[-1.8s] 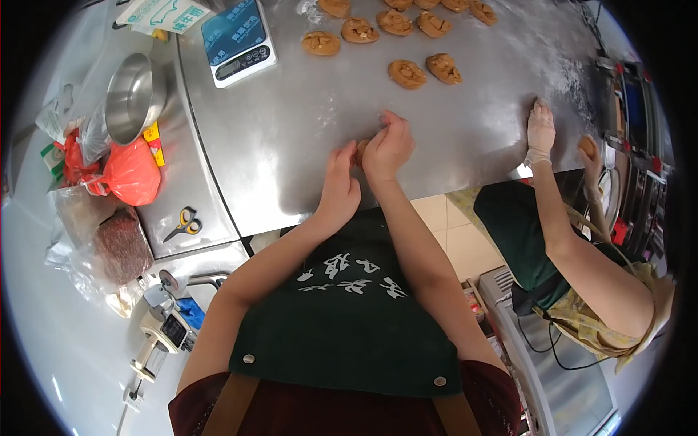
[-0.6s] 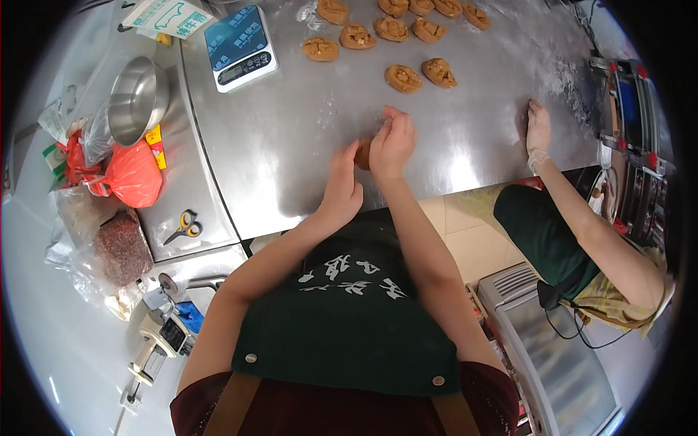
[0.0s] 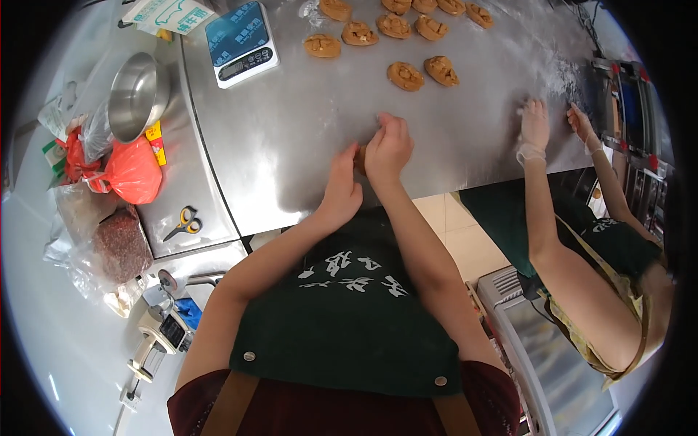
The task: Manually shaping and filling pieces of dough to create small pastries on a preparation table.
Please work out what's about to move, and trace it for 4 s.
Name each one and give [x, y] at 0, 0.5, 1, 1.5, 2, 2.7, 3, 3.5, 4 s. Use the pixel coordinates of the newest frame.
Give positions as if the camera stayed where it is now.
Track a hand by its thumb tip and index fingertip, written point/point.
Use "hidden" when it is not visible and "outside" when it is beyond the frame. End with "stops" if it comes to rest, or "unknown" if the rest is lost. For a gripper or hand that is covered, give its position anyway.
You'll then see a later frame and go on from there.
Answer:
brown dough piece: [361, 159] [367, 172] [364, 152] [365, 159] [363, 169] [363, 153] [361, 152] [362, 158] [363, 167]
right hand: [379, 131]/[381, 116] [388, 150]/[389, 135] [385, 131]/[387, 114] [385, 138]/[388, 121] [382, 143]/[385, 126] [385, 125]/[386, 110] [385, 129]/[385, 115] [385, 138]/[384, 124] [385, 148]/[386, 132]

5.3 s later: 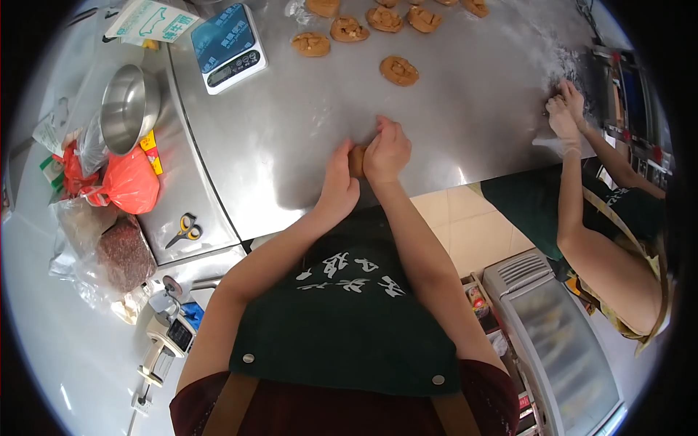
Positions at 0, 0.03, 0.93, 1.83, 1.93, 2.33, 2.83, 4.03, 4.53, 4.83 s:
brown dough piece: [357, 161] [358, 162] [370, 183] [357, 124] [351, 122] [349, 129] [343, 142] [334, 175] [328, 168] [330, 184]
left hand: [349, 183]/[348, 144] [349, 181]/[348, 141] [360, 208]/[360, 166] [353, 133]/[367, 98] [342, 127]/[364, 92] [316, 131]/[366, 91] [286, 149]/[347, 97] [298, 215]/[347, 114] [313, 193]/[342, 122] [257, 174]/[351, 143]
right hand: [381, 135]/[381, 118] [380, 135]/[381, 117] [394, 159]/[396, 143] [370, 102]/[362, 81] [363, 98]/[355, 78] [339, 111]/[323, 77] [335, 135]/[308, 102] [325, 171]/[305, 124] [314, 167]/[295, 100] [315, 171]/[284, 161]

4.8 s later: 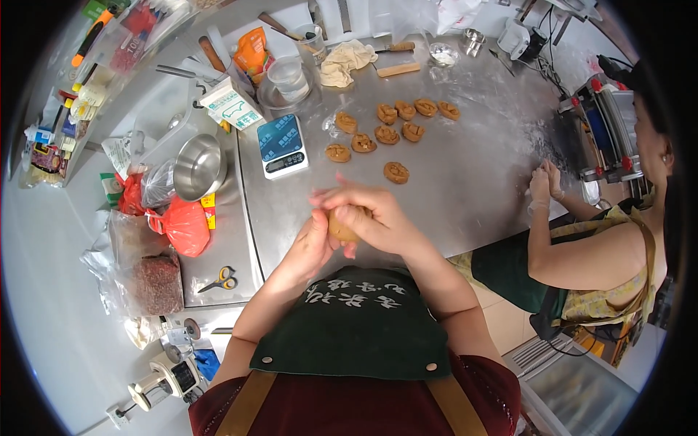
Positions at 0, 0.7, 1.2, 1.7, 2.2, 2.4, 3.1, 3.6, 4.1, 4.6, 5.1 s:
brown dough piece: [345, 223] [341, 212] [336, 218] [343, 220] [339, 226] [342, 219] [364, 219] [369, 212] [367, 217] [370, 219] [372, 221]
left hand: [308, 209]/[358, 209] [314, 219]/[347, 198] [312, 222]/[341, 200] [312, 218]/[351, 210] [315, 219]/[365, 218] [325, 213]/[354, 209] [360, 233]/[355, 208] [362, 216]/[366, 202] [354, 212]/[361, 201] [358, 229]/[366, 214] [364, 233]/[369, 213]
right hand: [337, 210]/[322, 207] [338, 202]/[324, 187] [336, 203]/[322, 191] [335, 210]/[317, 202] [336, 208]/[321, 194] [347, 207]/[339, 190] [364, 232]/[374, 212] [364, 227]/[381, 205] [371, 227]/[390, 202] [373, 217]/[391, 192] [371, 223]/[387, 200]

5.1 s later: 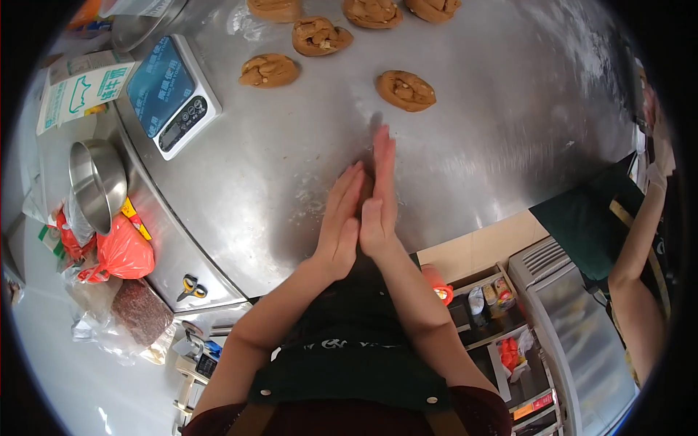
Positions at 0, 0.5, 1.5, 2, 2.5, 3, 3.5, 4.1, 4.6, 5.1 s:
brown dough piece: [366, 191] [361, 197] [362, 183] [361, 187] [361, 197] [362, 188] [361, 178] stops
left hand: [354, 220]/[358, 170] [344, 205]/[351, 163] [356, 211]/[360, 163] [348, 202]/[351, 152] [334, 209]/[341, 162] [344, 212]/[349, 160] [357, 200]/[363, 154] [352, 208]/[356, 163] [356, 202]/[353, 152] [343, 181]/[349, 137]
right hand: [364, 202]/[389, 141] [374, 218]/[396, 158] [356, 197]/[383, 137] [366, 213]/[390, 151] [368, 211]/[392, 148] [364, 212]/[389, 139] [354, 198]/[387, 135] [372, 196]/[395, 128] [362, 199]/[391, 136] [364, 211]/[394, 149]

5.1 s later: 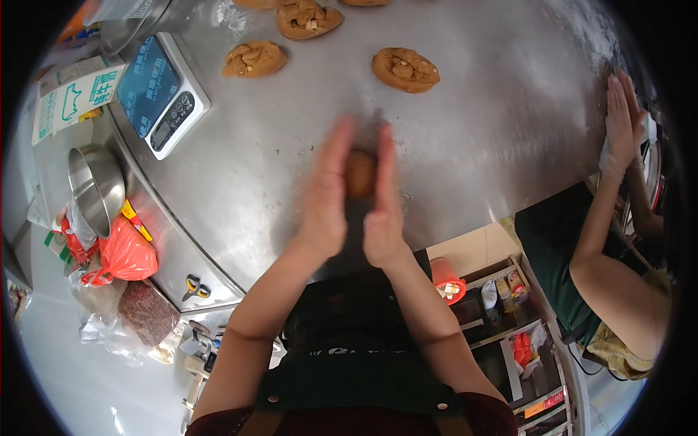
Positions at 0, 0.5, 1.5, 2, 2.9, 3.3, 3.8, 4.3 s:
brown dough piece: [360, 173] [358, 176] [361, 175] [356, 169] [370, 164] [365, 160] [367, 163] [481, 126]
left hand: [337, 174]/[344, 126] [341, 187]/[350, 141] [365, 204]/[348, 142] [363, 187]/[360, 137] [342, 178]/[356, 133] [344, 163]/[359, 123] [374, 184]/[384, 126] [467, 148]/[486, 109]
right hand: [362, 206]/[394, 135] [375, 201]/[404, 131] [436, 220]/[466, 164] [442, 195]/[470, 174] [375, 197]/[408, 125] [371, 200]/[401, 134] [461, 204]/[499, 175] [438, 193]/[472, 167]

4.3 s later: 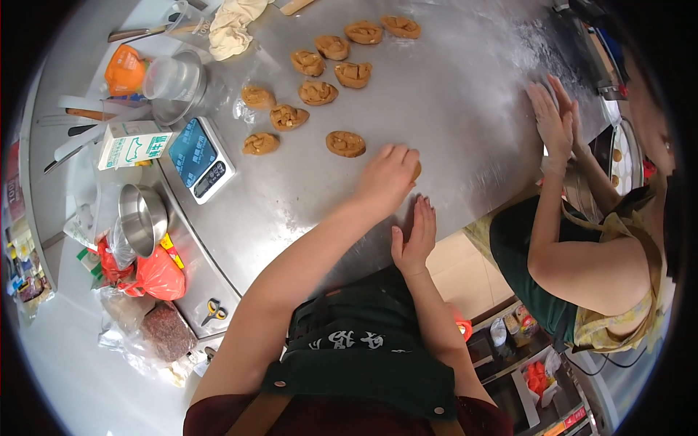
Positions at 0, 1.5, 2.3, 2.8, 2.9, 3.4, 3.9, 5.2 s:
brown dough piece with filling: [346, 144] [334, 199] [333, 198] [337, 198] stops
left hand: [410, 188]/[417, 156] [341, 239]/[334, 205] [310, 230]/[308, 212] [330, 239]/[329, 239] [335, 221]/[333, 222] [327, 205]/[325, 203] [297, 203]/[295, 198] [339, 229]/[331, 194]
right hand: [396, 226]/[419, 202] [352, 237]/[340, 208] [353, 214]/[341, 187] [372, 220]/[367, 201] [375, 220]/[371, 201] [375, 206]/[371, 192] [358, 180]/[358, 177] [345, 227]/[336, 194]

